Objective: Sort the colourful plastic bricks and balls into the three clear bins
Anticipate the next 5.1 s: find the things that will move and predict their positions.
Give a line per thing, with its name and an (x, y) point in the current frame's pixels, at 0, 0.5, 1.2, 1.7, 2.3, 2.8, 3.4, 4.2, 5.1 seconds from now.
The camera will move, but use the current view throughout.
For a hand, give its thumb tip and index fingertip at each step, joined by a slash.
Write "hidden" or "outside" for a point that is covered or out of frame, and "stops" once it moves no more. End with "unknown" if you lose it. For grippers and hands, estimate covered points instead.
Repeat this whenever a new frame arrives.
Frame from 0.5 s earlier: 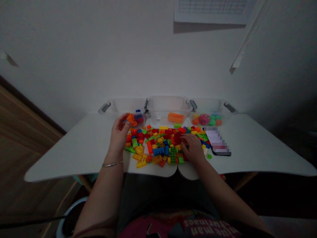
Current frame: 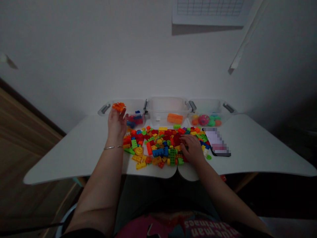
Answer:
orange brick assembly: (119, 106) (124, 106) (127, 119) stops
blue brick assembly: (160, 152) (160, 152) (160, 152) (160, 154) (156, 154) (157, 150) (159, 144) (162, 144) hidden
left hand: (116, 108)/(120, 105) (128, 108)/(122, 103) (152, 148)/(149, 128) (151, 163)/(153, 139) (154, 161)/(156, 143) (157, 155)/(159, 139) (155, 148)/(157, 136) (165, 155)/(162, 134) (166, 153)/(168, 148)
right hand: (182, 143)/(179, 140) (182, 144)/(179, 140) (182, 144)/(179, 140) (166, 160)/(163, 149) (157, 168)/(156, 151) (156, 158)/(156, 145) (160, 147)/(160, 137) (164, 135)/(162, 131) (176, 146)/(174, 141)

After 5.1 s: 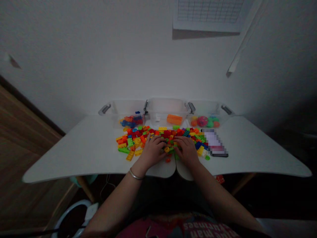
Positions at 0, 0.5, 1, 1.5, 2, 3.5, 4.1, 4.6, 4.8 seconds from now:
green and yellow brick figure: hidden hidden hidden (169, 143) (172, 142) (130, 106) (138, 112) stops
blue brick assembly: hidden hidden (161, 144) (153, 143) stops
left hand: (166, 152)/(167, 148) (165, 147)/(165, 143) (159, 159)/(160, 137) (157, 151)/(158, 134) (165, 152)/(164, 135) (132, 111)/(127, 105) (133, 112)/(133, 110) (142, 129)/(143, 127) (149, 147)/(149, 146)
right hand: (175, 146)/(173, 141) (161, 162)/(163, 141) (164, 153)/(163, 139) (164, 152)/(164, 144) (172, 144)/(173, 137) (166, 151)/(165, 147) (168, 149)/(165, 147) stops

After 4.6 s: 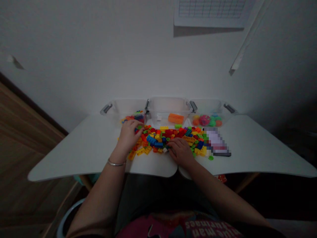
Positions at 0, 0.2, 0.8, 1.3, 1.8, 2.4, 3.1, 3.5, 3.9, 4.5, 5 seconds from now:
small red brick: hidden hidden hidden (151, 142) (129, 110) (129, 110) hidden hidden hidden hidden hidden
long yellow brick assembly: (189, 139) (189, 139) (189, 139) (189, 139) (189, 139) (189, 139) (189, 139) (189, 140) (189, 140) (190, 141) (174, 144)
left hand: (143, 128)/(144, 126) (151, 147)/(151, 145) (156, 151)/(155, 151) (152, 143)/(152, 140) (128, 111)/(129, 109) (129, 111)/(130, 111) (143, 122)/(140, 114) (160, 143)/(161, 134) (162, 144)/(163, 137) stops
right hand: (170, 149)/(166, 146) (169, 149)/(166, 147) (170, 150)/(167, 147) (170, 149)/(167, 147) (171, 149)/(168, 147) (172, 149)/(168, 146) (173, 148)/(169, 145) (178, 144)/(177, 136) (190, 138)/(186, 134) (194, 141)/(192, 139) (179, 148)/(176, 143)

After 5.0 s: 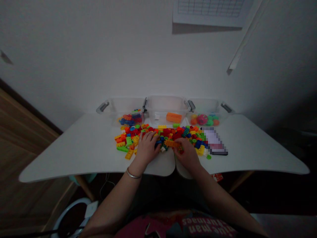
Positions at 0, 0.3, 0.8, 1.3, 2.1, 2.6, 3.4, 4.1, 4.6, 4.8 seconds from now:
long yellow brick assembly: (172, 143) (167, 146) (167, 145) (147, 117) (136, 112) stops
long red brick assembly: hidden hidden hidden hidden hidden hidden (181, 132) (180, 135) (170, 139) (163, 147)
left hand: (159, 144)/(159, 137) (157, 145)/(160, 136) (163, 147)/(164, 143) (143, 123)/(141, 121) (134, 115)/(133, 113) (146, 134)/(145, 125) (159, 149)/(157, 136) (159, 148)/(157, 136) (158, 148)/(155, 134) (159, 150)/(159, 137)
right hand: (176, 147)/(174, 142) (173, 149)/(170, 144) (173, 147)/(170, 144) (177, 146)/(175, 139) (177, 147)/(173, 141) (177, 147)/(174, 140) (177, 145)/(174, 138) (184, 135)/(181, 134) (171, 143)/(169, 142) (167, 149)/(165, 148)

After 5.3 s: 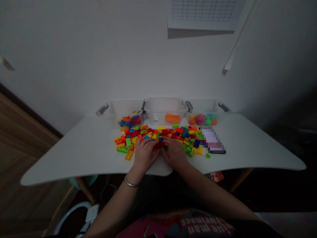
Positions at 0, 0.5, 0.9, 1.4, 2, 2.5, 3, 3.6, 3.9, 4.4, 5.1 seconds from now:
long red brick assembly: (159, 145) (136, 129) (120, 115) (123, 113) (136, 119) stops
small dark ball: hidden hidden hidden hidden hidden hidden hidden hidden hidden (151, 133) (156, 144)
left hand: (157, 149)/(159, 142) (137, 132)/(133, 126) (121, 117)/(114, 114) (124, 115)/(120, 108) (136, 123)/(133, 115) (151, 137)/(152, 133) (151, 134)/(151, 133) (152, 133)/(150, 133) (153, 133)/(152, 133) (151, 133)/(151, 132) (155, 148)/(156, 146)
right hand: (164, 148)/(161, 142) (163, 152)/(156, 147) (162, 152)/(155, 146) (163, 152)/(156, 146) stops

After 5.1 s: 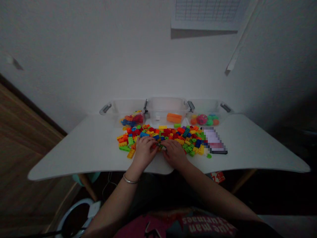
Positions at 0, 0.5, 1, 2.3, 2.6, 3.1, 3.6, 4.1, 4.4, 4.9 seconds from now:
small dark ball: (158, 142) (163, 145) (166, 148) (166, 147) (184, 126) (202, 111) hidden hidden hidden hidden
left hand: (157, 146)/(158, 144) (161, 147)/(162, 145) (156, 139)/(155, 134) (153, 145)/(150, 134) (153, 145)/(151, 135) (153, 146)/(151, 138) stops
right hand: (164, 149)/(159, 144) (164, 147)/(162, 146) (164, 148)/(163, 146) (164, 148)/(162, 146) (183, 128)/(182, 126) (202, 111)/(201, 110) (203, 109)/(200, 108) (161, 138)/(159, 135) (155, 139)/(156, 136) (155, 138)/(155, 137)

